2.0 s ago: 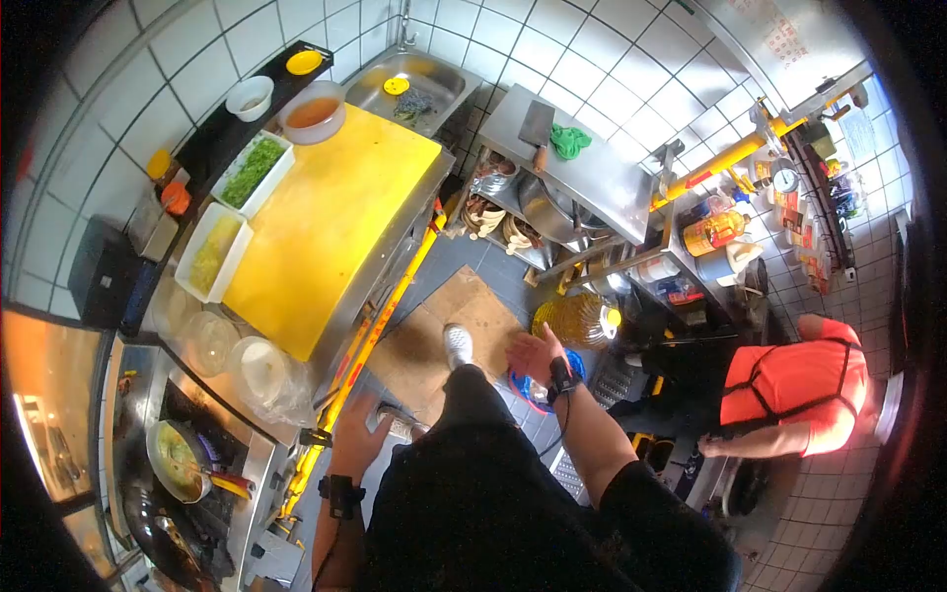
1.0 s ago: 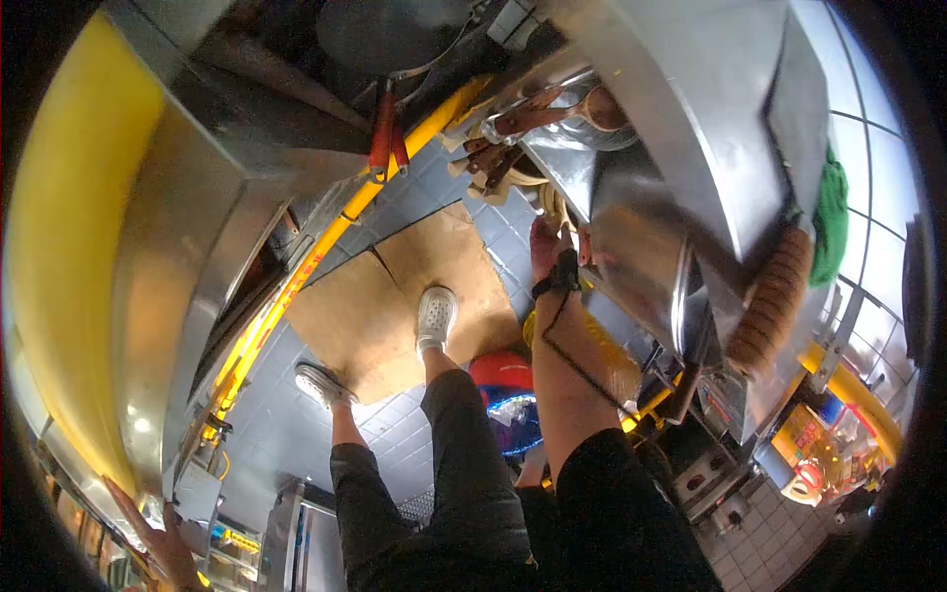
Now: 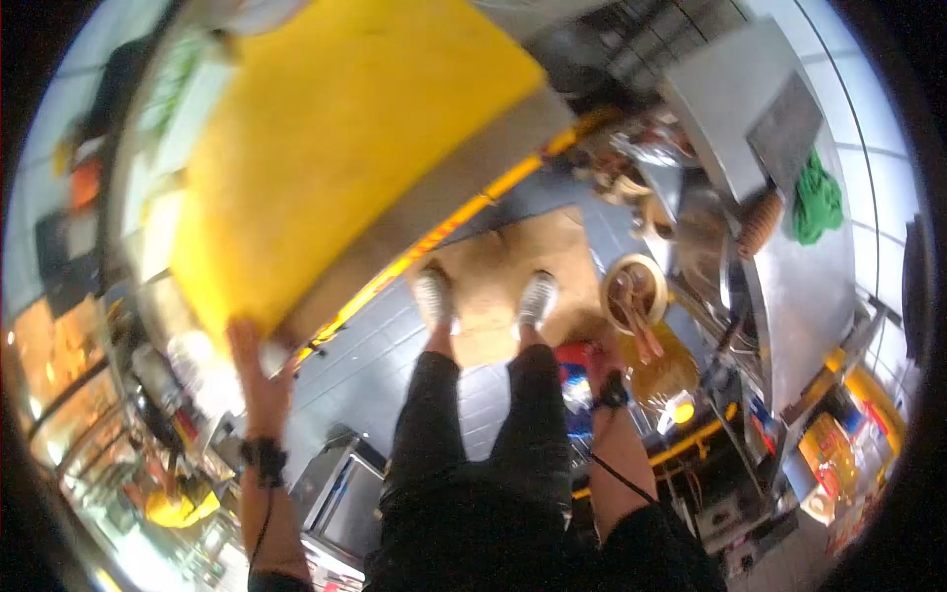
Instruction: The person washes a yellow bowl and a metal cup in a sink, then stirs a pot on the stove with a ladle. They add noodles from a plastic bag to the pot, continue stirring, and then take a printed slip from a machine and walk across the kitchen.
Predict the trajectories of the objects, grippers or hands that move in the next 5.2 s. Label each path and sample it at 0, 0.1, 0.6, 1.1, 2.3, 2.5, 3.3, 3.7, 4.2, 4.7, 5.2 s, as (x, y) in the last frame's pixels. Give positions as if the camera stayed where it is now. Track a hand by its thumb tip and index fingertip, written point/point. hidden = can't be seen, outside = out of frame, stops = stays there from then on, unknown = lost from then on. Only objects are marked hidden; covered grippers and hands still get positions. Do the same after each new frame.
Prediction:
plastic jug of brown sauce: (633, 293) (623, 303) (319, 290) (201, 251) stops
pair of wooden ladles: (639, 315) (636, 327) (367, 316) (211, 280) (579, 309) (614, 297) hidden hidden hidden hidden hidden
left hand: (287, 359)/(243, 322) (296, 361)/(243, 320) (272, 381)/(232, 333) (230, 375)/(231, 335) (257, 374)/(242, 336) (258, 378)/(245, 344) (264, 377)/(233, 329) (258, 384)/(216, 327) (260, 382)/(224, 329) (256, 377)/(242, 337) (255, 381)/(239, 338)
right hand: (613, 334)/(605, 329) (616, 355)/(606, 350) (383, 414)/(384, 386) (285, 326)/(293, 312) (582, 378)/(563, 388) (611, 334)/(597, 342) (585, 269)/(581, 270) (713, 48)/(623, 81) unknown

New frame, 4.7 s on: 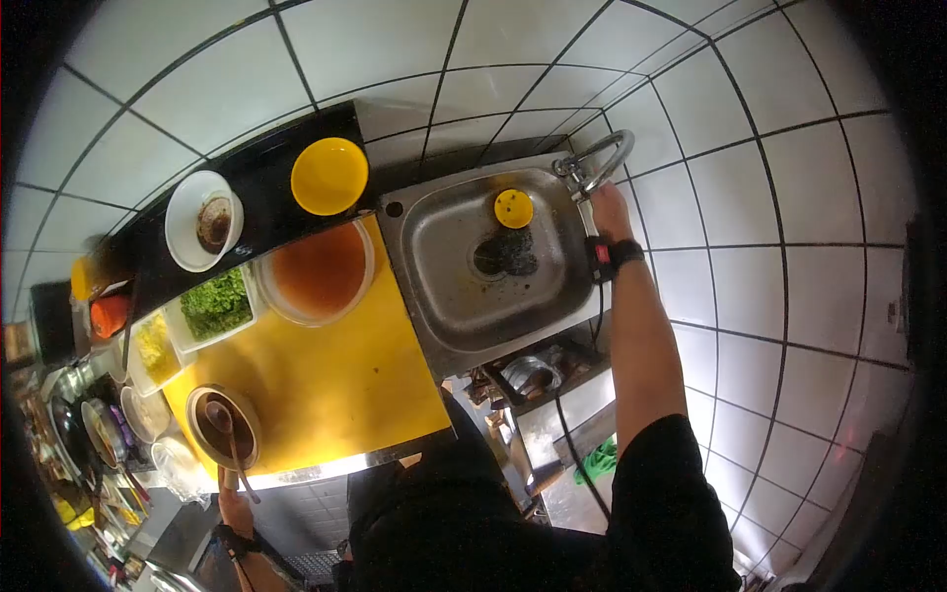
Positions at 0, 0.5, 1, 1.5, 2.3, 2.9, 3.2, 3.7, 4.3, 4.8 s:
small yellow bowl: (513, 207) (513, 207) (513, 207) (512, 209) (507, 239) (530, 217) (525, 225) (525, 283) (350, 171) (289, 196)
right hand: (586, 189)/(591, 171) (585, 199)/(586, 181) (531, 195)/(519, 196) (523, 217)/(527, 216) (517, 241)/(514, 233) (545, 230)/(552, 215) (543, 235)/(539, 208) (528, 275)/(527, 260) (363, 159)/(381, 141) (521, 259)/(521, 234)

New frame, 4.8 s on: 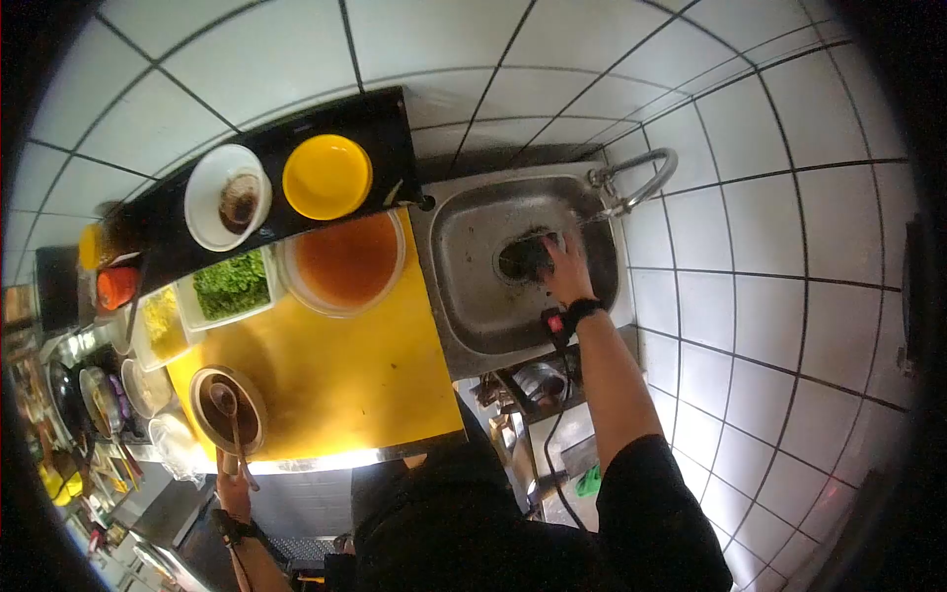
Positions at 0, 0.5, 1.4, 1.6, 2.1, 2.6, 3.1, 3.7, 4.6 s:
steel wool scourer: (533, 255) (555, 296) (451, 236) (488, 229) (551, 232) stops
right hand: (548, 266)/(551, 241) (554, 304)/(563, 287) (453, 242)/(464, 241) (488, 239)/(503, 243) (560, 228)/(552, 224) (558, 225)/(553, 207) (595, 202)/(582, 192) (550, 245)/(544, 237) (524, 264)/(523, 263)

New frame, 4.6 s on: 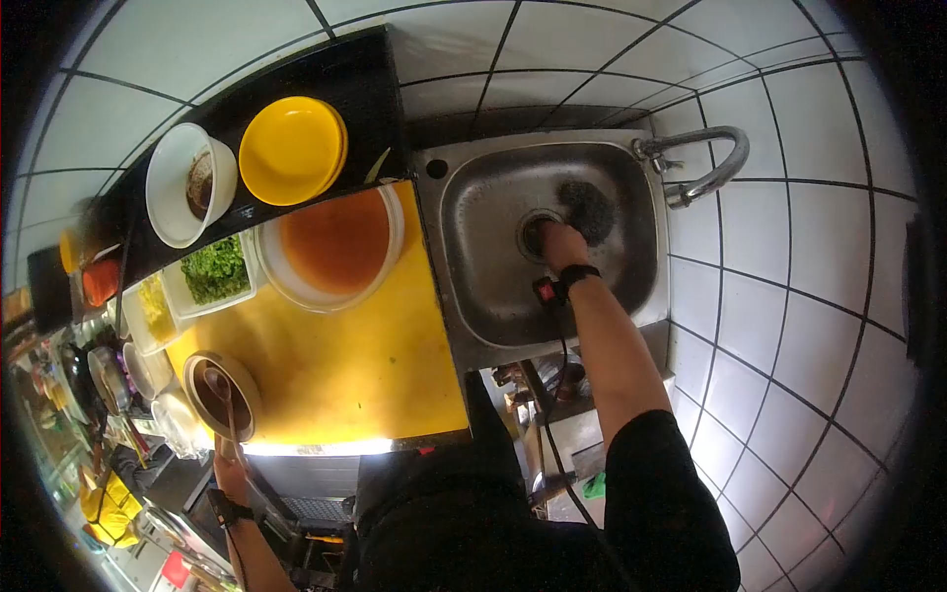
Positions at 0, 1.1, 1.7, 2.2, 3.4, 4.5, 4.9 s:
metal drain strainer cup: (540, 235) (496, 236) (496, 236) (496, 236) (559, 312) (513, 330) (516, 328)
left hand: (238, 447)/(225, 428) (242, 453)/(221, 423) (243, 467)/(225, 426) (241, 467)/(222, 424) (241, 474)/(231, 437) (229, 483)/(234, 447) (229, 484)/(234, 451)
right hand: (552, 241)/(550, 238) (394, 453)/(371, 412) (480, 320)/(508, 283) (543, 289)/(553, 250) (538, 330)/(581, 281) (500, 336)/(524, 329) (501, 336)/(525, 328)

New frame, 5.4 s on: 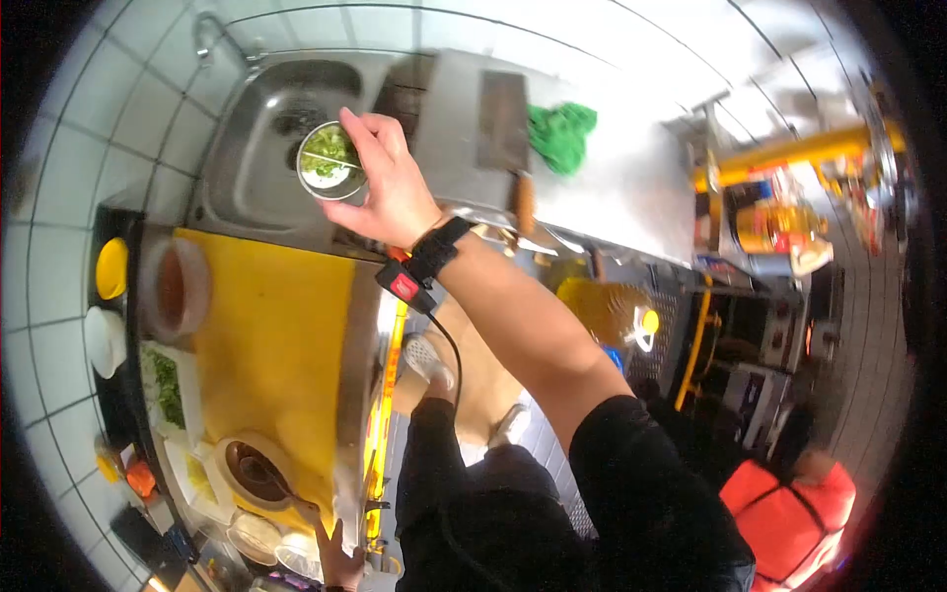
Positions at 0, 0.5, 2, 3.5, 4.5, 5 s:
metal drain strainer cup: (331, 160) (631, 374) (563, 397) (271, 167) hidden hidden
left hand: (361, 549)/(341, 519) (347, 531)/(312, 506) (353, 543)/(339, 520) (313, 518)/(296, 519) (341, 582)/(316, 582) (454, 584)/(439, 588)
right hand: (332, 204)/(347, 113) (621, 387)/(650, 363) (566, 397)/(552, 382) (286, 160)/(294, 151) (337, 269)/(357, 252) (261, 262)/(267, 278)

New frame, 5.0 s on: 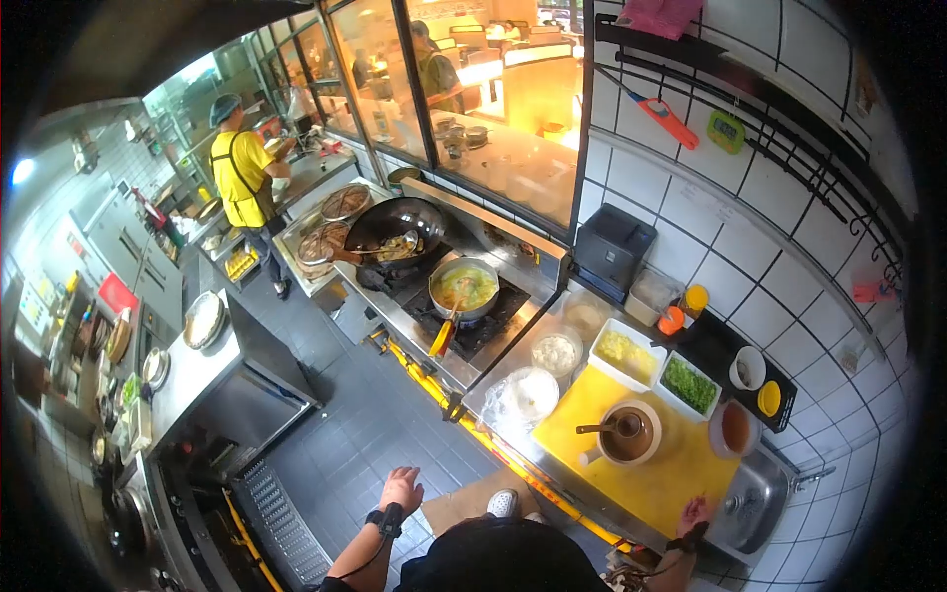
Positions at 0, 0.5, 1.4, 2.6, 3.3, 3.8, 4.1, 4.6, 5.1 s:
left hand: (419, 487)/(417, 469) (418, 433)/(418, 410) (435, 349)/(444, 339) (418, 332)/(429, 316) (421, 340)/(427, 328) (423, 333)/(434, 322) (427, 326)/(431, 318) (425, 333)/(433, 324) (422, 337)/(427, 330)
right hand: (713, 497)/(703, 495) (633, 494)/(627, 496) (465, 352)/(442, 357) (446, 354)/(443, 354) (447, 355)/(443, 358) (448, 356)/(444, 354) (445, 353)/(442, 352) (450, 355)/(442, 357) (496, 411)/(480, 415)

